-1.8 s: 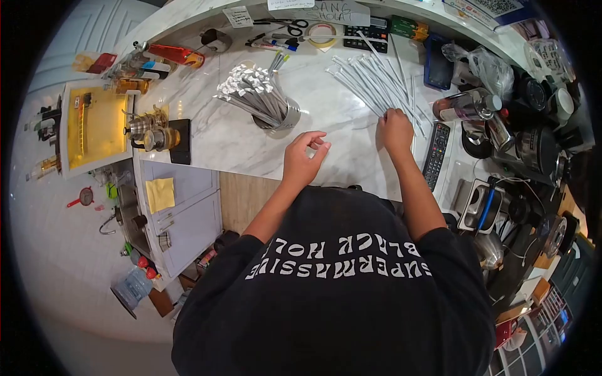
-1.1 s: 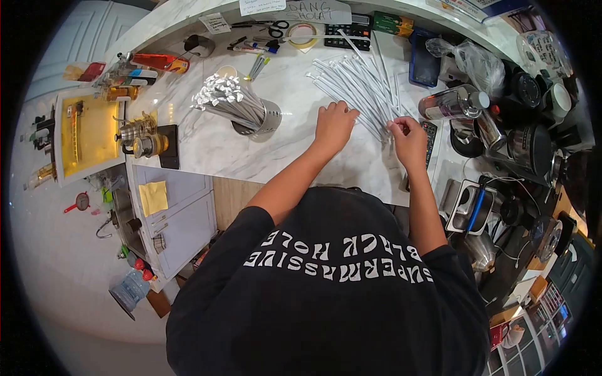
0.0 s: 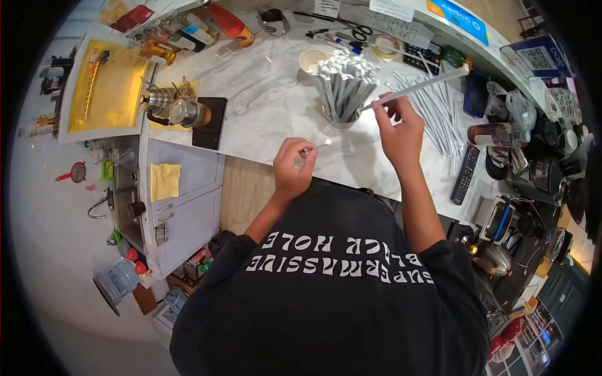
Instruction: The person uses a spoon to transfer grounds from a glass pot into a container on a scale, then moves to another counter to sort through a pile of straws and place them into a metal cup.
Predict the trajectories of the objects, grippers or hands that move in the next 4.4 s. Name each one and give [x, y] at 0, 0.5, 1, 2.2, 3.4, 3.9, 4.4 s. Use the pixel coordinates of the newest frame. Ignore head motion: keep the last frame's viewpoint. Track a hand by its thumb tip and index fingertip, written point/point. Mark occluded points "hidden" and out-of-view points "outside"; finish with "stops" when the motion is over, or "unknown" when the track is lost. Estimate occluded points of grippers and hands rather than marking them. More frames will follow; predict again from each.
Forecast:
white paper-wrapped straw: [414, 89] [370, 109] stops
white paper-wrapped straw: [314, 149] [293, 91] hidden hidden hidden hidden hidden
white paper-wrapped straw: hidden hidden hidden hidden [467, 121] [434, 115] [423, 136]
white paper-wrapped straw: hidden hidden hidden [408, 119] [399, 157] [354, 148] [315, 150]
left hand: [314, 150]/[311, 146] [309, 108]/[299, 103] [304, 120]/[299, 109] [379, 147]/[374, 140] [381, 157]/[382, 153] [351, 158]/[353, 152] [310, 153]/[311, 149]
right hand: [373, 106]/[380, 102] [370, 134]/[380, 130] [366, 115]/[373, 110] [421, 140]/[425, 139] [449, 143]/[454, 131] [416, 130]/[423, 121] [404, 144]/[414, 138]

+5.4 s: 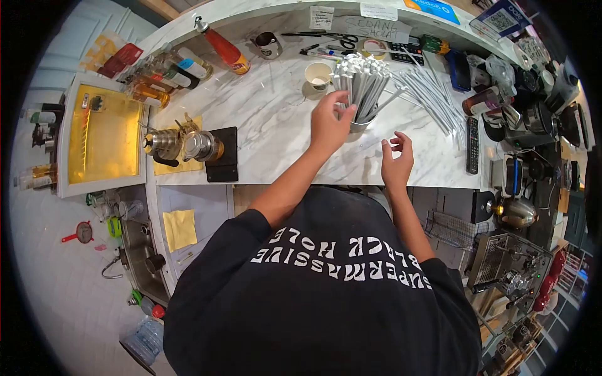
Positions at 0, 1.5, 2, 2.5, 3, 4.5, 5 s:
round steel filter lid: [195, 146] [195, 146] [195, 146] [190, 145] [248, 129] [257, 146] [257, 146]
long twisted metal bar spoon: hidden hidden hidden hidden hidden [284, 44] [302, 47]
left hand: [352, 107]/[345, 95] [292, 210]/[284, 202] [198, 190]/[195, 185] [191, 185]/[190, 179] [190, 183]/[189, 176] [168, 174]/[161, 166] [168, 167]/[161, 160]
right hand: [384, 142]/[395, 133] [323, 197]/[327, 179] [203, 164]/[203, 141] [190, 160]/[184, 136] [238, 138]/[247, 121] [263, 42]/[266, 42] [300, 41]/[293, 40]

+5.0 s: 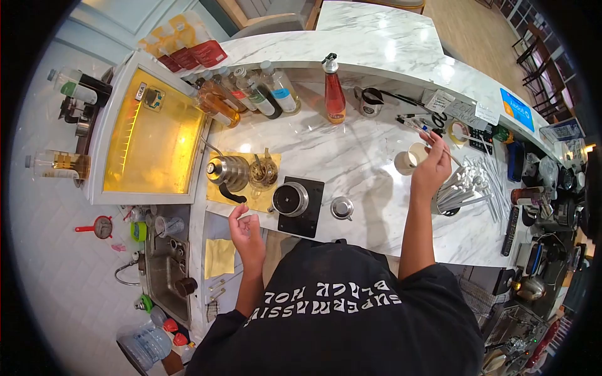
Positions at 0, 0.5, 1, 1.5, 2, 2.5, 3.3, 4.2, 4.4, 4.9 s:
long twisted metal bar spoon: [438, 146] [367, 196] [303, 235] [285, 240] [277, 234] [273, 238] [265, 233] [268, 236] [275, 232] [267, 235]
left hand: [254, 217]/[242, 205] [264, 216]/[255, 201] [270, 219]/[269, 206] [271, 213]/[271, 208] [270, 213]/[271, 207] [267, 214]/[270, 207] [270, 213]/[272, 207] stops
right hand: [440, 141]/[429, 132] [424, 224]/[407, 210] [328, 258]/[323, 247] [295, 255]/[294, 248] [285, 251]/[281, 245] [281, 253]/[277, 250] [272, 246]/[266, 243] [276, 252]/[271, 249] [285, 252]/[279, 248] [274, 247]/[271, 244]

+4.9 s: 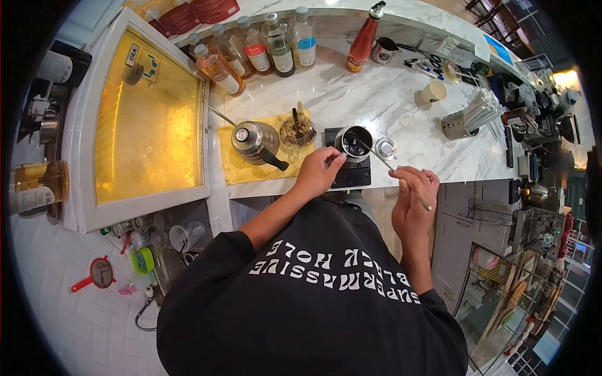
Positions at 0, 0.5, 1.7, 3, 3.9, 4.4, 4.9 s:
long twisted metal bar spoon: [389, 168] [397, 165] [394, 163] [412, 152] stops
right hand: [404, 177]/[399, 176] [413, 178]/[408, 177] [409, 173]/[403, 170] [426, 158]/[423, 156] stops

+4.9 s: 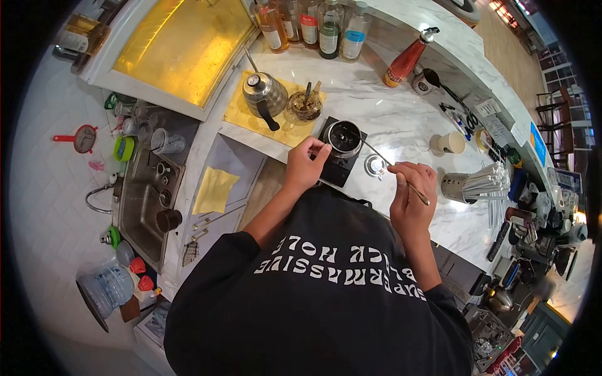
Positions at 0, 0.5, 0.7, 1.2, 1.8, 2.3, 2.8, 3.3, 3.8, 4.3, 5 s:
long twisted metal bar spoon: [386, 162] [381, 158] [379, 162] [387, 160] [384, 162] [381, 164] [383, 165] [389, 160] [384, 160] [393, 165] [443, 144]
right hand: [396, 174]/[393, 169] [391, 169]/[389, 166] [386, 174]/[385, 170] [394, 173]/[395, 169] [389, 176]/[389, 171] [386, 178]/[387, 172] [388, 178]/[388, 174] [392, 172]/[392, 169] [391, 169]/[389, 167] [401, 172]/[397, 172] [484, 175]/[472, 166]

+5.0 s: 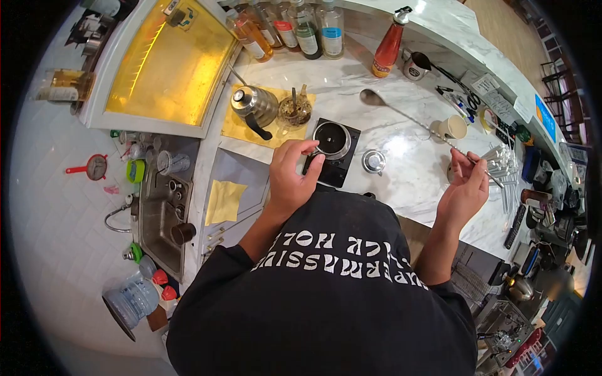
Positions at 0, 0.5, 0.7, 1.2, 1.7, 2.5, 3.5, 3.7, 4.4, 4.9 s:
long twisted metal bar spoon: [433, 133] [467, 100] [458, 85] [447, 82] hidden hidden hidden hidden hidden hidden
glass teapot with tea leaves: [294, 110] [294, 110] [294, 110] [294, 110] [294, 110] [294, 112] [244, 114] [235, 118] [227, 107] [223, 104]
small metal spoon: [293, 98] [293, 98] [293, 98] [293, 98] [293, 98] [293, 98] [311, 131] [302, 133] [292, 125] [291, 123]
left hand: [318, 156]/[313, 143] [316, 152]/[311, 144] [315, 149]/[310, 140] [315, 142]/[310, 133] [313, 149]/[308, 138] [293, 133]/[285, 129] [231, 145]/[242, 148] [223, 154]/[231, 158] [218, 145]/[223, 149] [213, 144]/[220, 146]
right hand: [482, 162]/[468, 154] [481, 107]/[471, 100] [466, 91]/[458, 88] [441, 76]/[441, 75] [413, 115]/[418, 111] [363, 138]/[370, 125] [260, 137]/[274, 118] [249, 141]/[253, 127] [239, 142]/[229, 129] [236, 139]/[227, 128]

